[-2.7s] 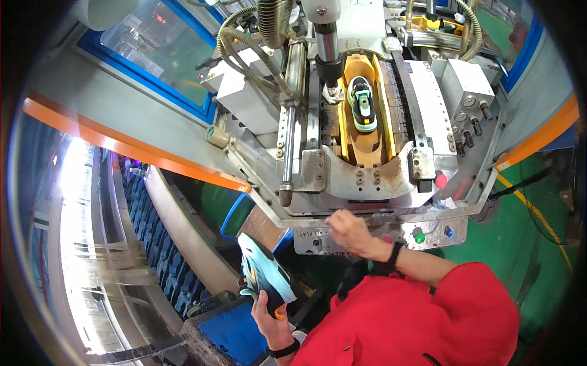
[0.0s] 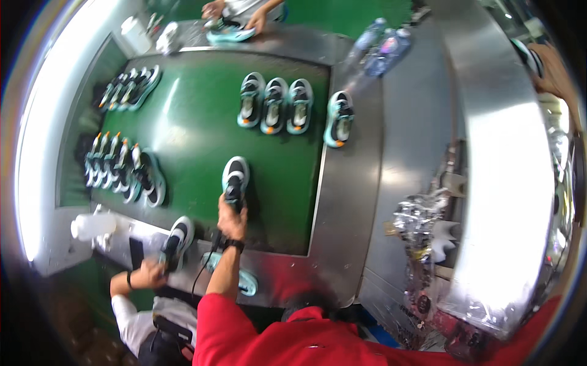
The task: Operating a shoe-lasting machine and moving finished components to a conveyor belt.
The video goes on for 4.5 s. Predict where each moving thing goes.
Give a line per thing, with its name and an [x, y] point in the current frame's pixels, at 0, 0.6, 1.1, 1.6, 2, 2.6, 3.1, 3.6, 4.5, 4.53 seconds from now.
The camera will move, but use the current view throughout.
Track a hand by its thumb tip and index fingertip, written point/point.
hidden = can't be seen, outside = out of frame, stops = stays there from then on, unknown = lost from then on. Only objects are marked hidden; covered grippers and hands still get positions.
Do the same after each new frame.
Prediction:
black and turquoise sneaker: [236, 183] [222, 194] stops
black and turquoise sneaker: outside outside outside outside outside outside outside [319, 321] [243, 190] [243, 189]
black and turquoise sneaker: hidden hidden hidden hidden hidden hidden hidden [562, 226] [549, 168] [549, 168]
left hand: [242, 208]/[222, 193] [343, 281]/[346, 268] outside outside outside outside outside [316, 320]/[313, 312] [251, 210]/[229, 196] [250, 210]/[228, 195]

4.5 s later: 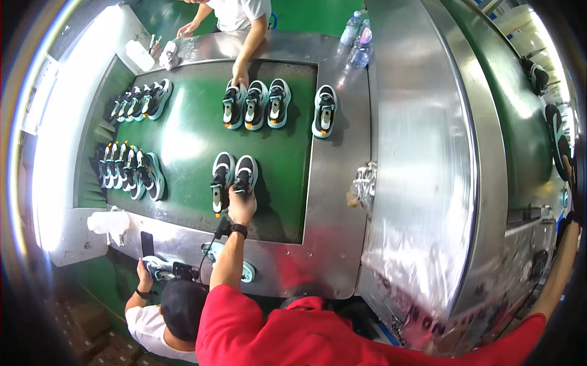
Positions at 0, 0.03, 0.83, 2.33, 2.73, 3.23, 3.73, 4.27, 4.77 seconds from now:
black and turquoise sneaker: hidden hidden hidden outside outside outside [352, 348] [298, 179] [299, 99]
black and turquoise sneaker: [556, 139] [555, 139] hidden outside outside outside outside hidden hidden
black and turquoise sneaker: [535, 75] [535, 75] [535, 75] [535, 75] [535, 75] [535, 75] [535, 75] [535, 75] [505, 15]
left hand: [252, 199]/[232, 186] [251, 198]/[232, 186] [444, 313]/[443, 321] outside outside outside [346, 354]/[345, 337] [296, 183]/[291, 180] [313, 107]/[294, 91]

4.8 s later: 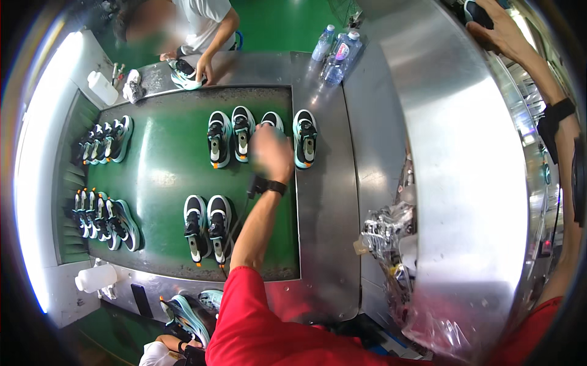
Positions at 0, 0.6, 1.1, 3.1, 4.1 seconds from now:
black and turquoise sneaker: [271, 133] [244, 142] stops
black and turquoise sneaker: hidden hidden hidden outside [304, 305]
black and turquoise sneaker: [479, 15] [517, 65] hidden outside outside
black and turquoise sneaker: [305, 138] [268, 136] hidden hidden [306, 201]
left hand: [286, 139]/[264, 124] [267, 146]/[250, 137] [443, 345]/[440, 343] outside [294, 303]/[290, 296]
right hand: [479, 13]/outside [547, 89]/[544, 75] unknown

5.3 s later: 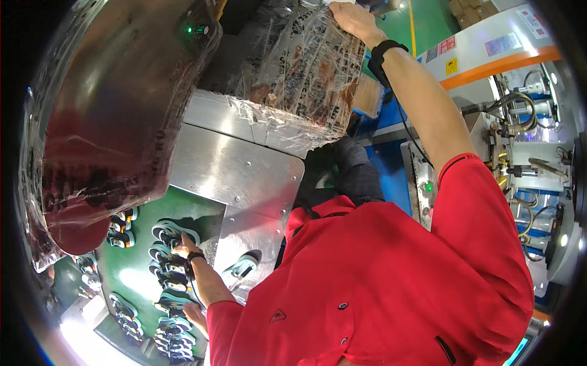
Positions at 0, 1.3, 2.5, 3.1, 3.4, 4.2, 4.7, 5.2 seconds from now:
black and turquoise sneaker: [174, 234] [176, 236] [175, 240] [181, 224] [161, 189] hidden hidden hidden
left hand: [182, 231]/[178, 245] [184, 235]/[176, 248] [182, 235]/[176, 249] [187, 224]/[183, 224] [163, 187]/[161, 190] unknown
right hand: [332, 6]/[335, 13] [335, 5]/[340, 15] [336, 5]/[342, 16] [344, 5]/[348, 8] [348, 7]/[354, 12] [338, 17]/[342, 23] [323, 21]/[327, 20] [318, 30]/[322, 24]

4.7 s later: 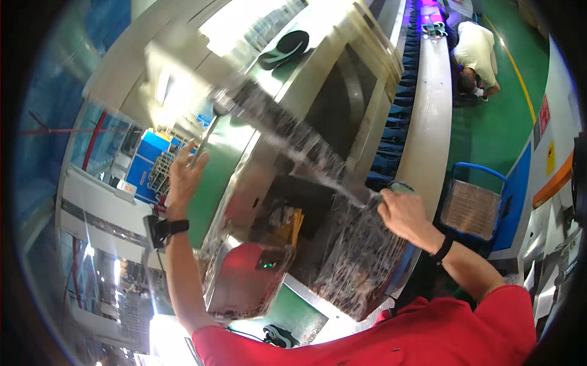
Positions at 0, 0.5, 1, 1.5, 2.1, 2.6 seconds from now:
black and turquoise sneaker: [284, 50] [284, 50] [264, 85] [207, 167] [356, 256] [349, 253]
left hand: [199, 158]/[190, 146] [297, 62]/[285, 37] [264, 83]/[245, 80] [172, 186]/[168, 182] [334, 263]/[313, 245] [355, 268]/[324, 246]
right hand: [380, 205]/[387, 199] [375, 217]/[382, 205] [376, 215]/[382, 206] [379, 208]/[381, 184] [380, 269]/[380, 233] [362, 250]/[349, 221]

